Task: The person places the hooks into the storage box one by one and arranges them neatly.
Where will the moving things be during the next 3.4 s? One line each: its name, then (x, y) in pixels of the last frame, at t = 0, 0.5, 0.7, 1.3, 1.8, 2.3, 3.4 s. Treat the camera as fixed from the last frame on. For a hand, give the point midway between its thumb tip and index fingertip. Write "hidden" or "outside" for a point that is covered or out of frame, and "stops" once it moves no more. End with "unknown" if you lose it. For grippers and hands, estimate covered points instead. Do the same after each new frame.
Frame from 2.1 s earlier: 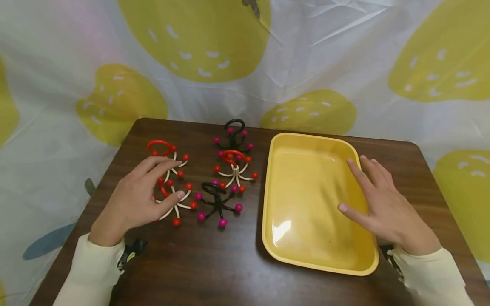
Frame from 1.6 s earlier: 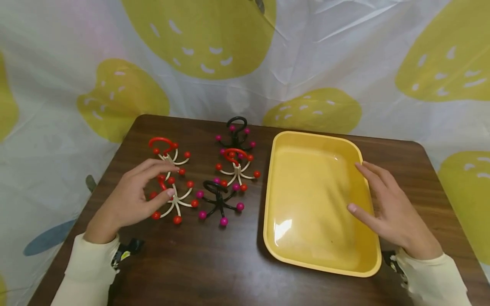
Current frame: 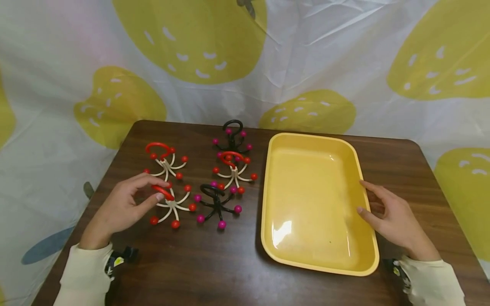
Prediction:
red and cream multi-prong hook: (171, 202) (171, 202) (171, 203) (173, 204) (169, 200) (167, 193) (176, 165)
left hand: (175, 189) (175, 190) (175, 190) (175, 188) (171, 185) (170, 175) (176, 142)

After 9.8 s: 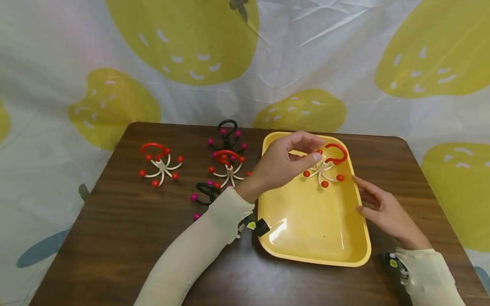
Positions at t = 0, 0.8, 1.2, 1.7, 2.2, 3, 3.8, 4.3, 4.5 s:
black hook with pink balls: (207, 196) (207, 196) (207, 196) (207, 196) (207, 196) (213, 201) (216, 200) (222, 197) hidden
left hand: (320, 152) (278, 163) (250, 163) (222, 168) (216, 179) (212, 184) (209, 182) (216, 179) unknown

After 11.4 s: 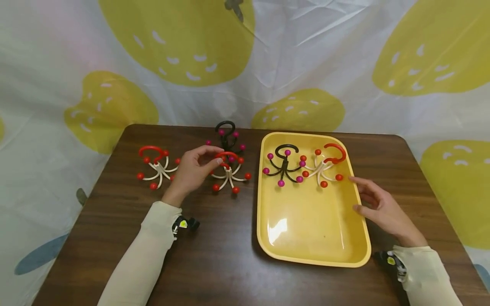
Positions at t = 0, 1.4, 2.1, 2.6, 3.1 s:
red and cream multi-prong hook: (228, 171) (226, 171) (239, 170) (259, 177) (282, 184)
left hand: (227, 156) (224, 152) (239, 151) (261, 155) (285, 162)

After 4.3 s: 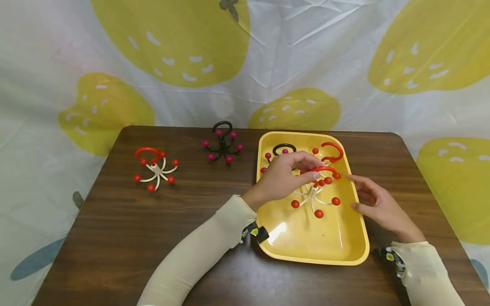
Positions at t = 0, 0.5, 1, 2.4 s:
red and cream multi-prong hook: (313, 190) (321, 193) stops
left hand: (320, 170) (329, 175) (331, 178) (322, 167)

